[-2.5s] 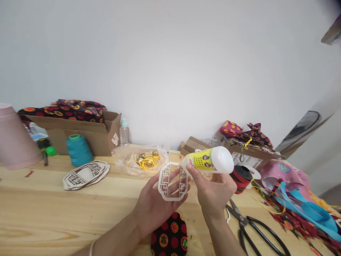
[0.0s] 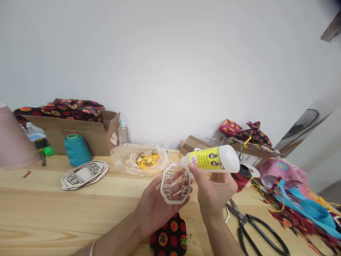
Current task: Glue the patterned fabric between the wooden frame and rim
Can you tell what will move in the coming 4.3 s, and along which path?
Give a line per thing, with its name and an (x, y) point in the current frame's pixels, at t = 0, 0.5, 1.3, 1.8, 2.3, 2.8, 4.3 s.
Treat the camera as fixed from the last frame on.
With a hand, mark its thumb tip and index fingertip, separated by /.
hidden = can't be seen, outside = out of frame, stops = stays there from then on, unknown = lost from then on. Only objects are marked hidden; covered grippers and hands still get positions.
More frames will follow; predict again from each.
glue bottle with yellow label: (210, 159) (212, 159) (202, 164) (209, 161) (203, 164) (198, 168) (196, 172)
right hand: (190, 164)/(202, 155) (193, 163)/(206, 154) (182, 168)/(193, 160) (191, 160)/(206, 146) (185, 164)/(197, 151) (179, 169)/(193, 153) (174, 179)/(189, 160)

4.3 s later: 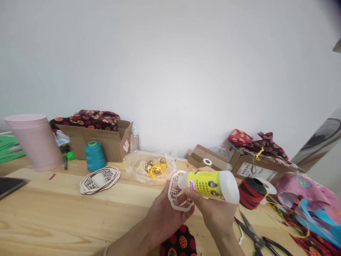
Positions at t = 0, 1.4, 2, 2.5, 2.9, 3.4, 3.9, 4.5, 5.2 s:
glue bottle with yellow label: (208, 184) (206, 188) (243, 174) (241, 195) (239, 199) stops
left hand: (171, 179)/(189, 180) (173, 179)/(190, 182) (169, 177)/(189, 180) (175, 180)/(194, 184) (175, 180)/(193, 183) (174, 180)/(192, 182) (174, 179)/(191, 181) (175, 180)/(193, 183) (174, 176)/(191, 178)
right hand: (186, 190)/(201, 171) (186, 198)/(194, 179) (222, 173)/(232, 164) (216, 192)/(232, 176) (215, 197)/(228, 183) (216, 196)/(229, 184) (214, 196)/(227, 183) (217, 197)/(232, 181) (216, 199)/(228, 186)

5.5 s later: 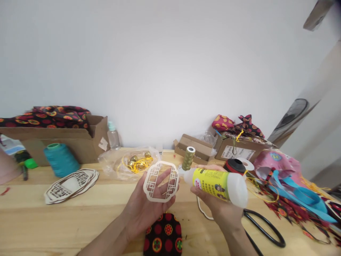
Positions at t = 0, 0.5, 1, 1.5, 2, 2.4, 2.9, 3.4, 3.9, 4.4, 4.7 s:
wooden lattice frame: (161, 182) (160, 181) (159, 180) (158, 180) (157, 179) (157, 178) (158, 179) (157, 177) (156, 174) stops
glue bottle with yellow label: (215, 183) (209, 191) (211, 190) (207, 194) (208, 193) (202, 198) (201, 198) (200, 198) (194, 197) (200, 189) (191, 193)
left hand: (151, 171)/(170, 169) (150, 169)/(169, 168) (150, 168)/(168, 169) (149, 168)/(168, 168) (148, 168)/(166, 167) (148, 167)/(166, 166) (147, 168)/(166, 166) (146, 168)/(162, 164) (144, 167)/(158, 160) stops
right hand: (192, 188)/(202, 172) (187, 196)/(195, 178) (189, 199)/(195, 178) (186, 208)/(191, 182) (186, 202)/(192, 181) (181, 209)/(187, 185) (181, 207)/(187, 185) (176, 209)/(183, 187) (171, 206)/(181, 185) (179, 193)/(190, 173) (169, 199)/(182, 174)

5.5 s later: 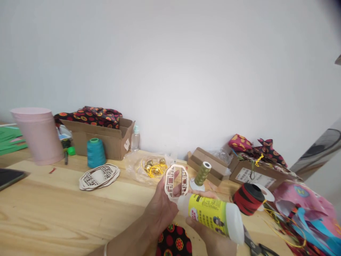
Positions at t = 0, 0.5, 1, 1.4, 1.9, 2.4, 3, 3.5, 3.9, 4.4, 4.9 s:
wooden lattice frame: (176, 182) (180, 186) (182, 187) (180, 187) (177, 184) (169, 178) (171, 179) (179, 190) (186, 197) (183, 192) (173, 179)
glue bottle with yellow label: (210, 214) (210, 213) (212, 215) (214, 216) (211, 214) (217, 209) (221, 207) (234, 204) (233, 206) (241, 195) (197, 199)
left hand: (167, 173)/(178, 171) (172, 175)/(184, 174) (174, 177)/(186, 177) (171, 176)/(185, 175) (169, 174)/(184, 174) (161, 169)/(176, 168) (161, 169)/(178, 168) (171, 178)/(186, 175) (176, 183)/(190, 180) (175, 181)/(187, 177) (168, 171)/(171, 162)
right hand: (186, 214)/(191, 200) (187, 214)/(192, 197) (189, 216)/(198, 195) (189, 218)/(199, 194) (189, 214)/(198, 196) (196, 206)/(207, 193) (199, 203)/(213, 189) (210, 194)/(226, 180) (207, 194)/(220, 184) (235, 189)/(232, 183) (199, 188)/(195, 194)

